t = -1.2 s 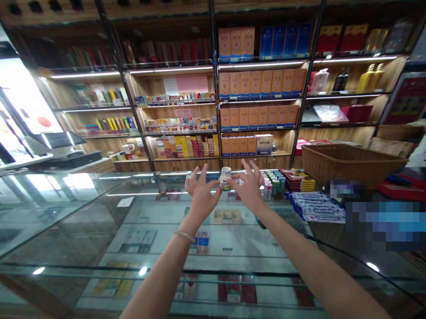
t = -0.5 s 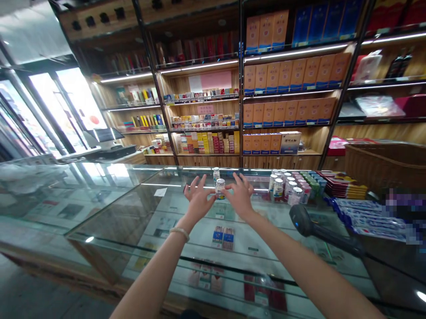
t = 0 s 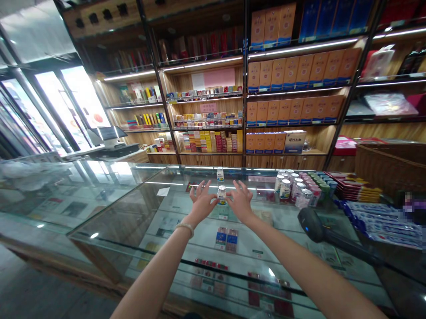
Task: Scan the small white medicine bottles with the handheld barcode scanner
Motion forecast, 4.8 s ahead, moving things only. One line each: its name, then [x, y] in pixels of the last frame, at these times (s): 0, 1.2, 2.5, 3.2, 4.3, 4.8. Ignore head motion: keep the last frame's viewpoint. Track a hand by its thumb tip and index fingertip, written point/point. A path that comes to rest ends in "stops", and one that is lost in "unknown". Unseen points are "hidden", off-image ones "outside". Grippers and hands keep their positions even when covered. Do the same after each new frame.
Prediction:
white bottle with yellow-green label: [222, 195] [218, 187] [219, 178] [219, 178] stops
left hand: [217, 201]/[218, 200] [214, 194]/[215, 182] [214, 185]/[216, 173] [214, 185]/[216, 173] [214, 185]/[212, 168] [218, 181]/[215, 166]
right hand: [227, 197]/[226, 197] [224, 194]/[220, 182] [223, 186]/[220, 173] [222, 186]/[220, 173] [222, 186]/[222, 169] [228, 186]/[227, 170]

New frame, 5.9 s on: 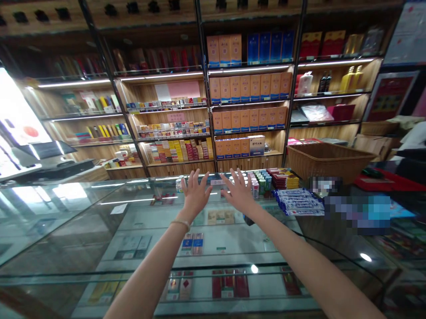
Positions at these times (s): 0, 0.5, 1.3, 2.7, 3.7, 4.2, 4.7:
white bottle with pink label: [255, 190] [255, 190] [255, 190] [255, 190] [246, 191] [247, 188] [240, 187]
left hand: [211, 186]/[208, 174] [227, 187]/[224, 175] [231, 192]/[229, 181] [233, 195]/[231, 183] [232, 196]/[230, 184] [234, 196]/[231, 185] [238, 198]/[232, 186]
right hand: [223, 190]/[222, 175] [243, 189]/[242, 175] [251, 192]/[250, 180] [250, 191]/[247, 185] [251, 192]/[248, 188] [252, 184]/[253, 182] [247, 179]/[248, 179]

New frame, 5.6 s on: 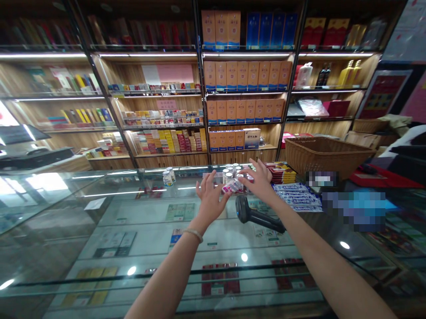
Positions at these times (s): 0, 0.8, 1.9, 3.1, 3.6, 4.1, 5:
white bottle with pink label: [232, 186] [233, 186] [229, 189] [224, 190] stops
black handheld barcode scanner: [251, 214] [251, 214] [251, 214] [248, 215] [248, 215] [254, 204] [250, 218]
left hand: [229, 192]/[227, 188] [233, 196]/[223, 188] [229, 196]/[223, 187] [225, 195]/[219, 186] stops
right hand: [239, 178]/[240, 174] [242, 186]/[241, 183] [245, 191]/[246, 176] [255, 226]/[249, 209] [253, 227]/[248, 209] [260, 214]/[258, 204] [240, 183]/[244, 179]

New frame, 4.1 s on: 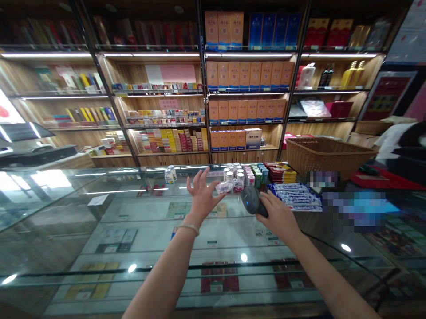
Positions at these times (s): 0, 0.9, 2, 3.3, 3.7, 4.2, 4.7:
white bottle with pink label: [224, 187] [224, 186] [229, 186] [229, 181] [228, 180] [191, 186] [179, 195]
black handheld barcode scanner: [254, 202] [250, 217] stops
left hand: [224, 193]/[219, 185] [225, 192]/[219, 184] [229, 194]/[224, 189] [225, 188]/[223, 185] [223, 186]/[222, 185] [185, 194]/[184, 194] [173, 204]/[172, 205]
right hand: [260, 213]/[258, 202] [240, 182]/[245, 178] [238, 179]/[237, 175] [234, 179]/[234, 180] [232, 177]/[233, 179] [194, 186]/[195, 188] [181, 197]/[183, 198]

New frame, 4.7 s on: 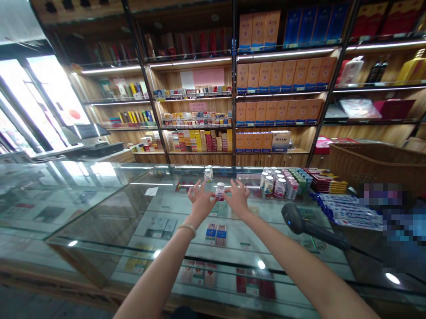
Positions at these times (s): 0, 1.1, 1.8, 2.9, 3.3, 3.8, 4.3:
white bottle with pink label: [220, 191] [218, 191] [217, 180] [217, 176] [218, 172] stops
left hand: [216, 199]/[215, 199] [213, 198]/[217, 185] [212, 186]/[216, 175] [214, 180]/[216, 169] [211, 183]/[214, 180] [212, 184]/[215, 179] [213, 184]/[216, 177]
right hand: [223, 193]/[224, 195] [225, 197]/[222, 186] [224, 185]/[220, 175] [222, 182]/[221, 170] [222, 182]/[220, 180] stops

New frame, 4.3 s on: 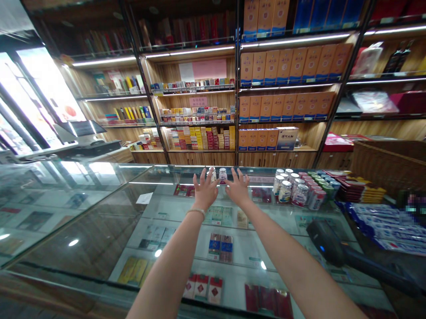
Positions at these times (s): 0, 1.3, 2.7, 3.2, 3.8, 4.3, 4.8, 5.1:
left hand: [217, 188]/[220, 181] [219, 184]/[222, 168] [291, 183]/[284, 165] [292, 192]/[288, 174] [295, 200]/[293, 182] stops
right hand: [227, 187]/[224, 182] [231, 184]/[229, 166] [332, 189]/[335, 167] [336, 196]/[335, 176] [311, 190]/[305, 177] [305, 189]/[299, 181] [310, 187]/[308, 184] [319, 192]/[318, 189]

